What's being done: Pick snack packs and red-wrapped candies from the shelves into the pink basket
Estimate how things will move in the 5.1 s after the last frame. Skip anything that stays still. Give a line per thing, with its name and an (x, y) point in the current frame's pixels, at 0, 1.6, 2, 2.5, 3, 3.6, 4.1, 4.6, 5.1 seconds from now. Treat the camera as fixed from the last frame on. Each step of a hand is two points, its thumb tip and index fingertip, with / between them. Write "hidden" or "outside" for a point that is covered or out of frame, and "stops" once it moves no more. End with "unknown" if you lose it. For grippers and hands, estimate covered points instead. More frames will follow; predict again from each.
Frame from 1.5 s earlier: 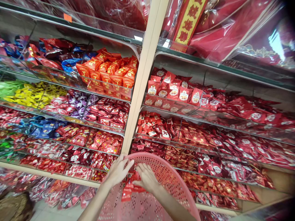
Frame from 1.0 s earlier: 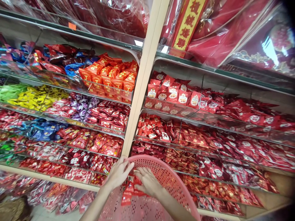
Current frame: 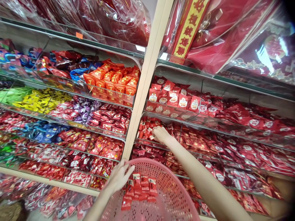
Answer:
pink perforated plastic basket: (148, 196) (148, 202) (148, 202) (148, 196) (149, 190) (149, 179) (149, 184) (147, 201) (145, 202)
red-wrapped candy with white label: hidden (152, 172) (157, 178) (153, 179) (151, 180) hidden hidden hidden hidden
red-wrapped candy with white label: hidden hidden hidden hidden hidden hidden (150, 124) (150, 168) (145, 173)
right hand: (156, 137)/(154, 137) (156, 165)/(155, 167) (159, 170)/(157, 172) (153, 180)/(154, 174) (152, 178)/(151, 178) (147, 124)/(147, 126) (153, 124)/(152, 126) (153, 161)/(152, 163) (145, 168)/(145, 169)

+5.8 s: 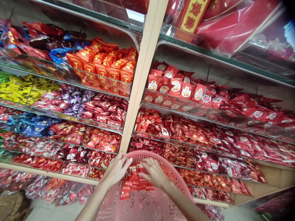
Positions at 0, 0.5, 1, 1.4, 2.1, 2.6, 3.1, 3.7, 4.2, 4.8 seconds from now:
pink perforated plastic basket: (145, 192) (145, 188) (145, 186) (144, 195) (146, 198) (146, 197) (146, 194) (146, 189) (144, 194) (146, 195)
red-wrapped candy with white label: hidden (142, 115) (145, 117) (151, 156) (150, 169) (148, 169) hidden hidden hidden hidden
red-wrapped candy with white label: hidden hidden hidden hidden hidden hidden hidden (141, 126) (140, 148) (138, 170)
right hand: (140, 174)/(139, 165) (139, 114)/(138, 114) (149, 114)/(147, 115) (153, 153)/(151, 153) (151, 168)/(152, 168) (153, 167)/(152, 167) (153, 166)/(153, 162) (139, 126)/(141, 131) (148, 152)/(148, 156) (138, 175)/(138, 174)

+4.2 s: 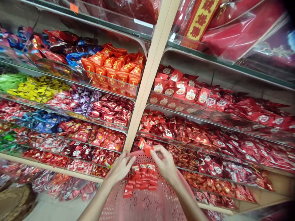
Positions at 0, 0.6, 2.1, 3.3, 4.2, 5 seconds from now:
red-wrapped candy with white label: (145, 147) (141, 169) hidden hidden hidden hidden
red-wrapped candy with white label: hidden hidden (142, 126) (147, 164) (139, 166) (131, 186)
right hand: (152, 151)/(152, 155) (141, 173)/(141, 173) (143, 127)/(141, 123) (152, 157)/(152, 165) (140, 176)/(140, 165) (137, 171)/(137, 159)

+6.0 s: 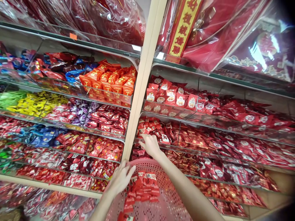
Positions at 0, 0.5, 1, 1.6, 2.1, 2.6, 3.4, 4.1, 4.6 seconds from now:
pink perforated plastic basket: (150, 196) (150, 196) (149, 201) (151, 204) (152, 205) (152, 206) (153, 208) (152, 203) (151, 201)
red-wrapped candy with white label: (125, 217) (125, 216) (125, 220) (126, 219) (126, 218) (126, 218) outside (147, 189) (151, 182)
red-wrapped candy with white label: hidden (142, 134) (148, 130) (152, 175) (153, 176) (151, 177) hidden hidden hidden
left hand: (134, 167)/(134, 168) (134, 167)/(135, 168) (134, 167)/(134, 169) (134, 167)/(135, 169) (135, 167)/(135, 169) (135, 167)/(135, 170) (135, 167)/(135, 170) (133, 172)/(132, 174) (132, 181)/(131, 176)
right hand: (140, 141)/(140, 136) (141, 136)/(138, 134) (154, 129)/(153, 129) (161, 177)/(161, 179) (154, 178)/(158, 176) (148, 176)/(154, 174) outside/(129, 217) (150, 183)/(148, 187) (156, 177)/(151, 182)

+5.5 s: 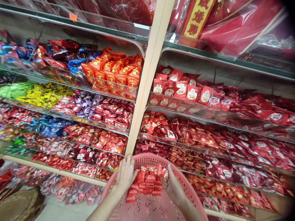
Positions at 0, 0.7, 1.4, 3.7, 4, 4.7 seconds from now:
pink perforated plastic basket: (151, 193) (150, 196) (150, 200) (153, 199) stops
red-wrapped candy with white label: (162, 171) (161, 169) (155, 167) hidden hidden hidden
left hand: (136, 169)/(133, 161) (142, 180)/(140, 168) (141, 180)/(137, 168) (137, 181)/(136, 173) (140, 173)/(138, 175) (140, 174)/(140, 171)
right hand: (168, 165)/(167, 176) (166, 161)/(165, 172) (160, 159)/(161, 169) (143, 179)/(143, 167) (145, 179)/(144, 177) (140, 196)/(137, 185)

